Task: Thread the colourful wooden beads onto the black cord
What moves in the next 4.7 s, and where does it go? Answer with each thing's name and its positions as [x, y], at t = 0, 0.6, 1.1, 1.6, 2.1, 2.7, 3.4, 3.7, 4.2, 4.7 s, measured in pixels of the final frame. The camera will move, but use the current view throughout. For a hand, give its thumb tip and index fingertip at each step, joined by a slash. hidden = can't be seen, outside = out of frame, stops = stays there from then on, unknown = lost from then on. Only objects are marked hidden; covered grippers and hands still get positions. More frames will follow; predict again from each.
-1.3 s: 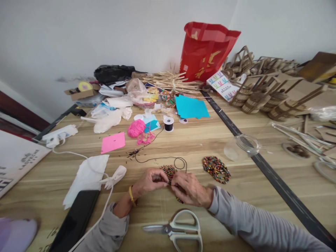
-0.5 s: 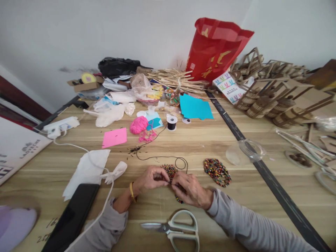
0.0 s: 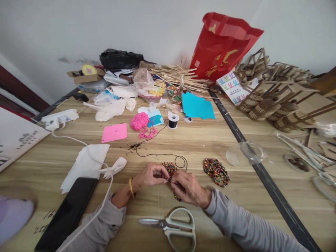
left hand: [169, 183]/[167, 180] [169, 185]/[167, 180] [168, 184]/[167, 180] [168, 182]/[168, 181] [167, 182]/[167, 180] [169, 181]/[166, 182] [168, 179]/[166, 180] [169, 178]/[166, 179] [164, 174]/[163, 175] [163, 178]/[165, 181]
right hand: [173, 184]/[172, 186] [173, 184]/[172, 187] [172, 184]/[171, 186] [171, 182]/[171, 183] [168, 183]/[170, 181] [169, 184]/[168, 182] [169, 185]/[169, 181] [170, 182]/[168, 181] [172, 177]/[171, 176] [173, 175]/[172, 177]

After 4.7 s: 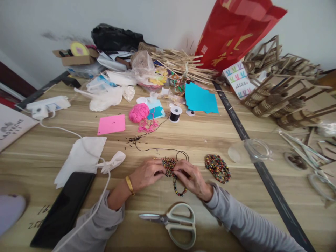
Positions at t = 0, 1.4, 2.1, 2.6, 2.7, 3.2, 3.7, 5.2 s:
left hand: [164, 174]/[166, 176] [170, 174]/[170, 173] stops

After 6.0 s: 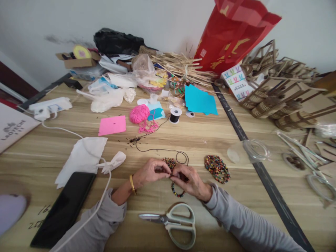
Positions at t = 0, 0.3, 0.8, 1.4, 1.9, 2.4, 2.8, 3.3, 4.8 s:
left hand: [170, 177]/[170, 176] [170, 178]/[170, 175] [170, 176]/[170, 175] [171, 177]/[169, 178] [171, 176]/[168, 176] [170, 174]/[168, 175] [170, 175]/[169, 175] [169, 174]/[168, 175] [162, 169]/[163, 171]

